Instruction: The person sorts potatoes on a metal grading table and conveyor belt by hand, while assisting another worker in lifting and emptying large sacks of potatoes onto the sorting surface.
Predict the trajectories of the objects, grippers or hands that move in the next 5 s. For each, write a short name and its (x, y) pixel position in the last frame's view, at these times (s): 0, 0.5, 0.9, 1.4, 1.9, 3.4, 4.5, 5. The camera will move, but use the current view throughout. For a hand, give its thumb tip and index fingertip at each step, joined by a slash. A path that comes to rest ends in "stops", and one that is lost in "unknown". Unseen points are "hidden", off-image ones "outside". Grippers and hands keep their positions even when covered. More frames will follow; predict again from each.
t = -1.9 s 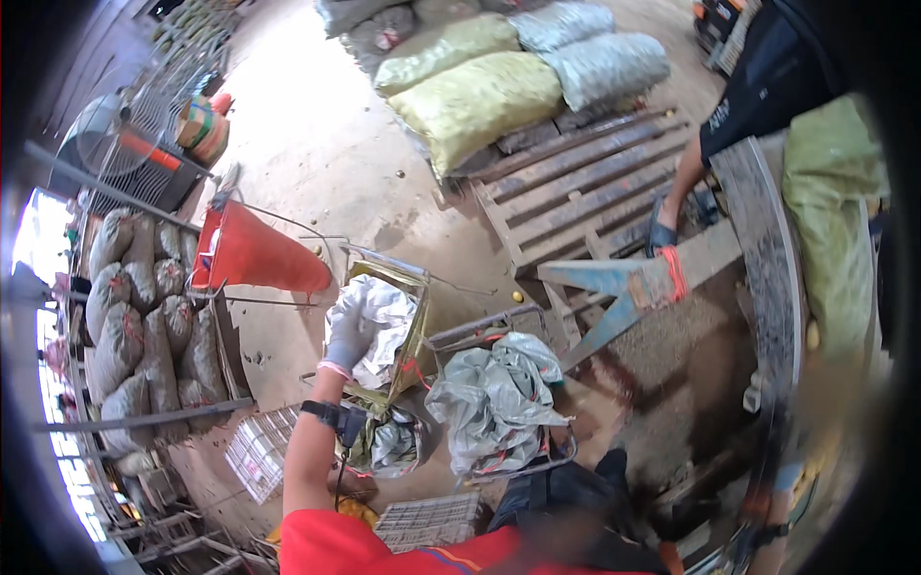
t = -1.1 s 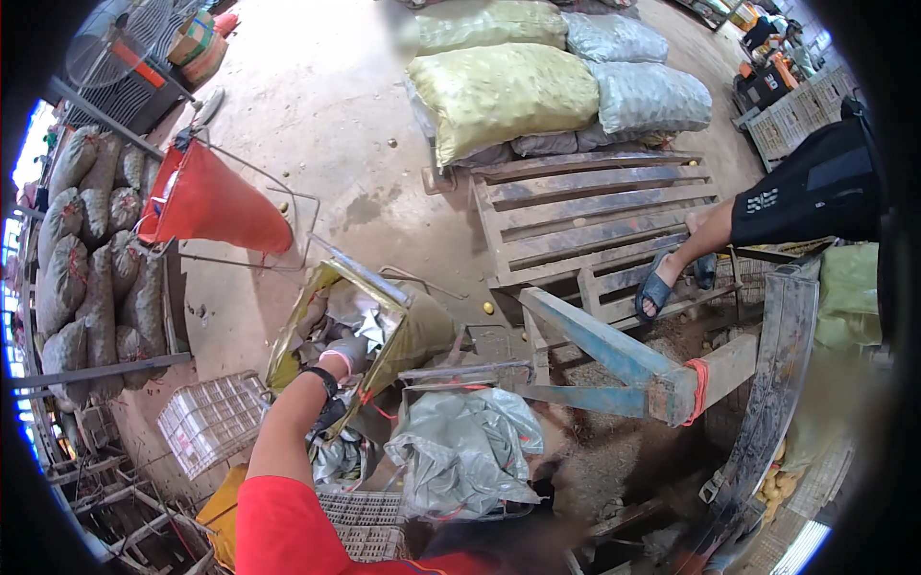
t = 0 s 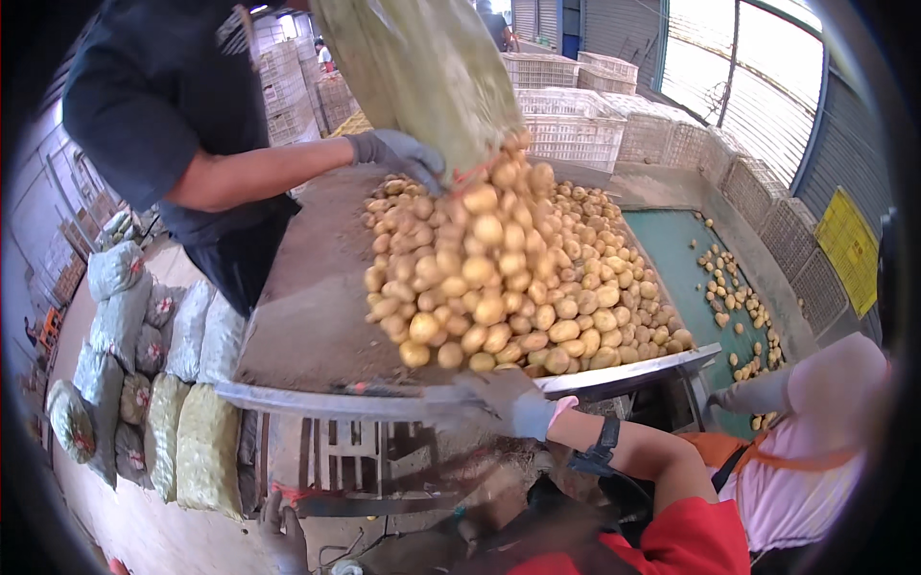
green woven sack: (424, 75) (424, 75) (424, 75) (424, 75) (436, 206) outside outside hidden
pile of potatoes: (518, 280) (553, 285) (553, 293) (514, 294) (517, 294) (404, 288) stops
left hand: (288, 513)/(279, 498) (445, 401)/(443, 366) (491, 354)/(484, 303) (393, 271)/(373, 202) (366, 248)/(354, 225) outside (380, 572)/(377, 566) (336, 542)/(341, 522)
right hand: (475, 404)/(470, 377) (588, 347)/(576, 325) (628, 320)/(622, 308) (618, 298)/(616, 275) (599, 277)/(592, 244) (372, 530)/(362, 522) (518, 403)/(528, 345) (465, 406)/(458, 382)

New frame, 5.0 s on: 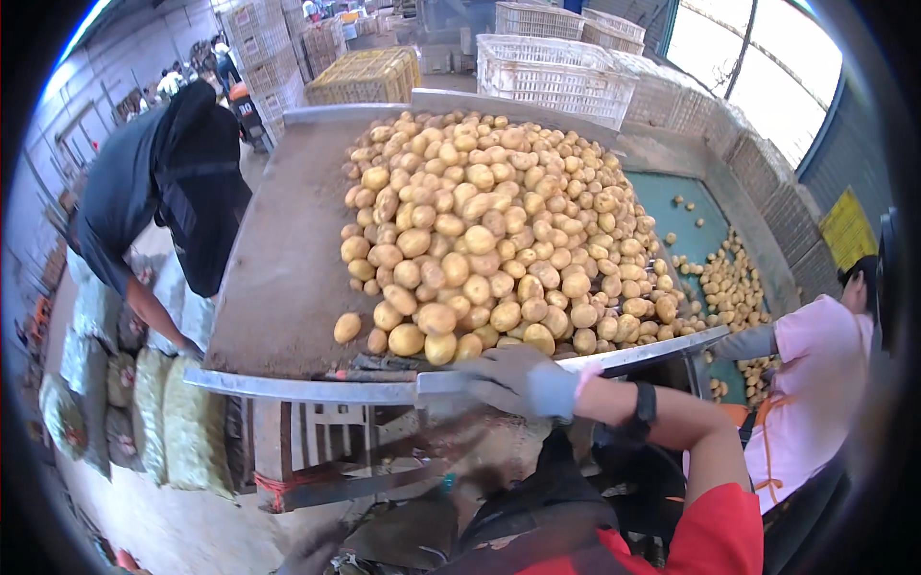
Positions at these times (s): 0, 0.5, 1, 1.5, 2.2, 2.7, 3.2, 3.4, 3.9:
pile of potatoes: (497, 237) (552, 205) (591, 207) (618, 202) (539, 208) (513, 219) (539, 224) (563, 209) (563, 209)
left hand: (334, 544)/(337, 522) (415, 299)/(375, 271) (601, 264)/(559, 229) (649, 250)/(645, 225) (545, 349)/(522, 334) (550, 345)/(535, 332) (576, 333)/(560, 322) (568, 327)/(554, 309) (549, 329)/(531, 309)
right hand: (476, 401)/(466, 369) (497, 361)/(473, 360) (585, 326)/(571, 323) (665, 273)/(663, 253) (569, 283)/(550, 266) (624, 249)/(618, 228) (640, 246)/(647, 225) (614, 236)/(607, 226) (517, 206)/(502, 218)

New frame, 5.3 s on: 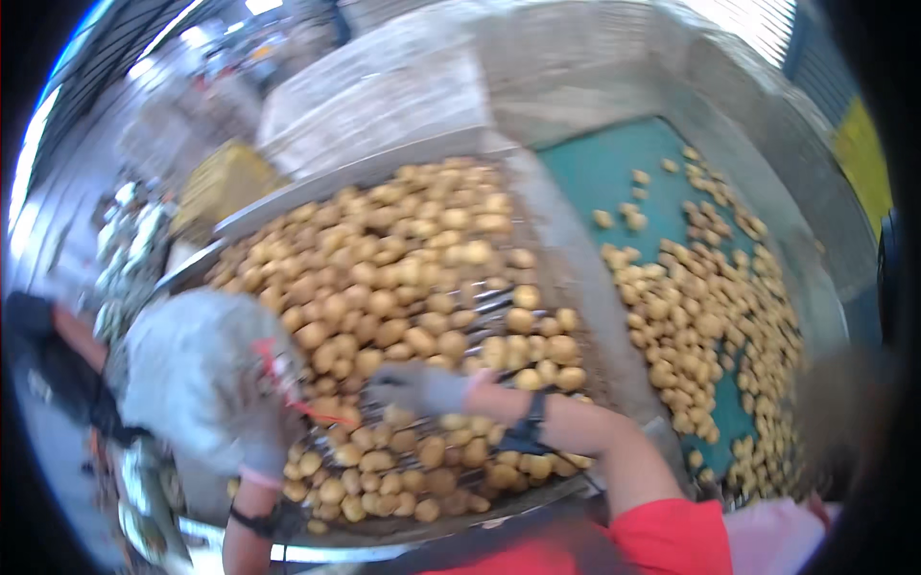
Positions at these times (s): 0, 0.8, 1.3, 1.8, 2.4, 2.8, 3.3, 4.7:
crumpled white paper: hidden (353, 374) (523, 225) (250, 546) outside outside hidden hidden
red tie string: (295, 398) (275, 507) hidden hidden hidden hidden hidden hidden
pile of potatoes: (410, 323) (410, 323) (410, 323) (410, 323) (410, 323) (410, 323) (410, 323) (443, 292)
left hand: (291, 412)/(280, 401) (281, 552)/(270, 536) (225, 536)/(208, 490) (345, 501)/(335, 479) outside outside outside (341, 460)/(340, 439)
right hand: (375, 393)/(375, 387) (375, 389)/(378, 378) (536, 268)/(533, 241) (394, 546)/(361, 533) (401, 487)/(399, 474) (422, 473)/(420, 451) (373, 519)/(379, 493) (526, 303)/(529, 274)

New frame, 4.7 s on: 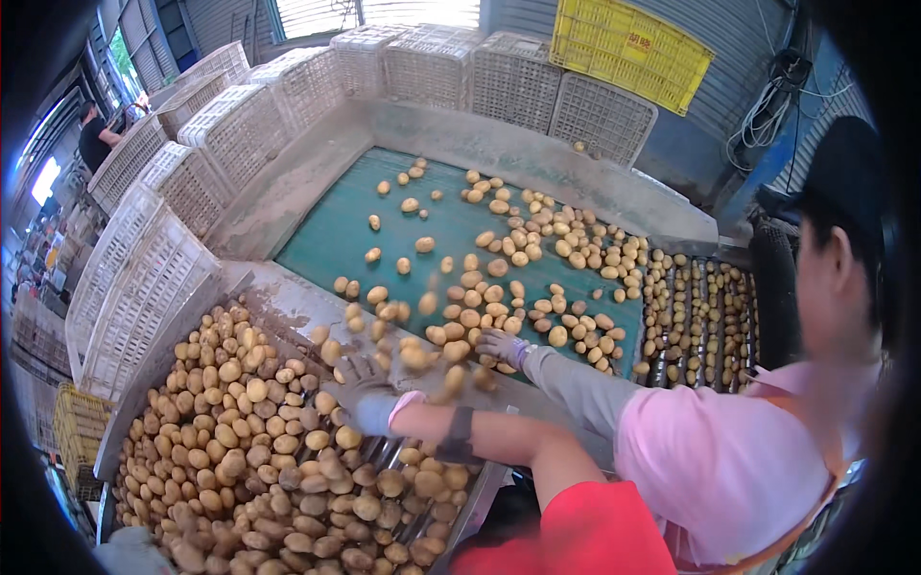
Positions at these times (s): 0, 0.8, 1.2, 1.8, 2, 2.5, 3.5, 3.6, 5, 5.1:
grey-blue woven sack: (132, 555) (132, 555) (132, 555) hidden hidden hidden hidden hidden (113, 496) (99, 481)
pile of potatoes: (266, 453) (242, 497) (225, 524) (232, 522) (251, 504) (215, 531) hidden hidden hidden hidden
left hand: outside (303, 519)/(247, 513) (354, 550)/(311, 516) unknown
right hand: (347, 411)/(333, 382) (355, 511)/(330, 500) (354, 398)/(326, 386) outside outside (323, 555)/(311, 552) outside outside unknown

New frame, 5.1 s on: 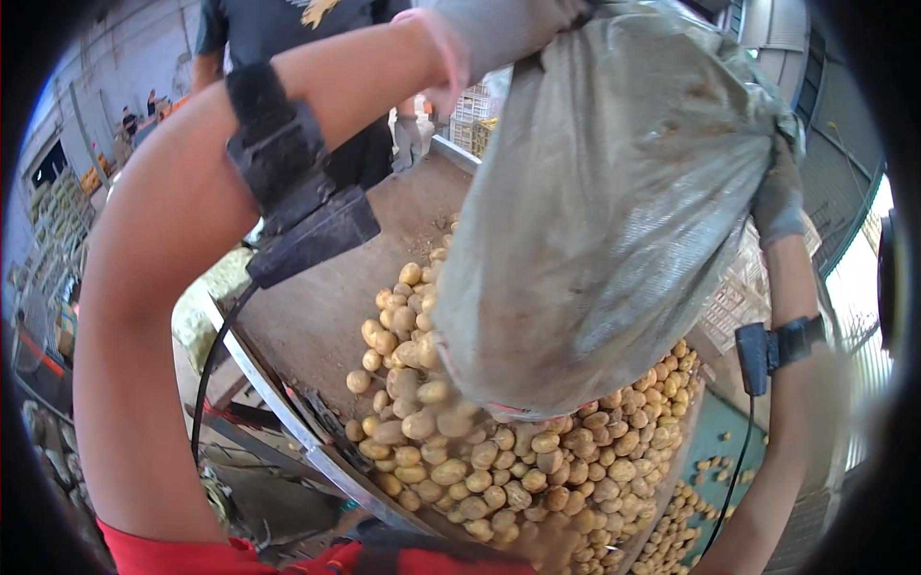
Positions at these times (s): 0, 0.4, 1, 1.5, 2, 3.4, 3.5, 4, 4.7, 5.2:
grey-blue woven sack: (604, 216) (699, 181) (477, 232) (122, 459) (137, 488) hidden hidden hidden hidden hidden
pile of potatoes: (518, 453) (518, 453) (518, 453) (518, 453) (518, 453) (518, 453) (550, 452) (660, 445) (698, 447) (636, 465)

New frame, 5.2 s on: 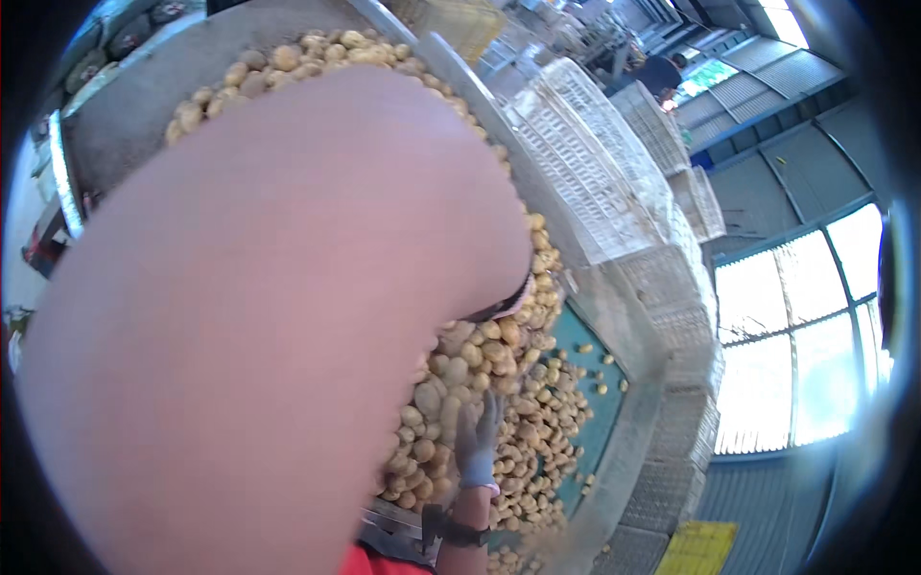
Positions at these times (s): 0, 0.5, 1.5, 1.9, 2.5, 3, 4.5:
pile of potatoes: (460, 374) (387, 272) (466, 282) (436, 287) (428, 281) (438, 289) (433, 294)
left hand: (456, 297)/(463, 280) (399, 200)/(418, 149) (483, 331)/(498, 296) (378, 153)/(410, 121) (401, 326)/(423, 299) (341, 288)/(352, 252) (370, 353)/(400, 333)
right hand: (456, 410)/(484, 392) (417, 387)/(448, 364) (457, 345)/(466, 317) (465, 352)/(492, 350) (392, 325)/(399, 316) (454, 378)/(461, 368) (492, 313)/(495, 309)

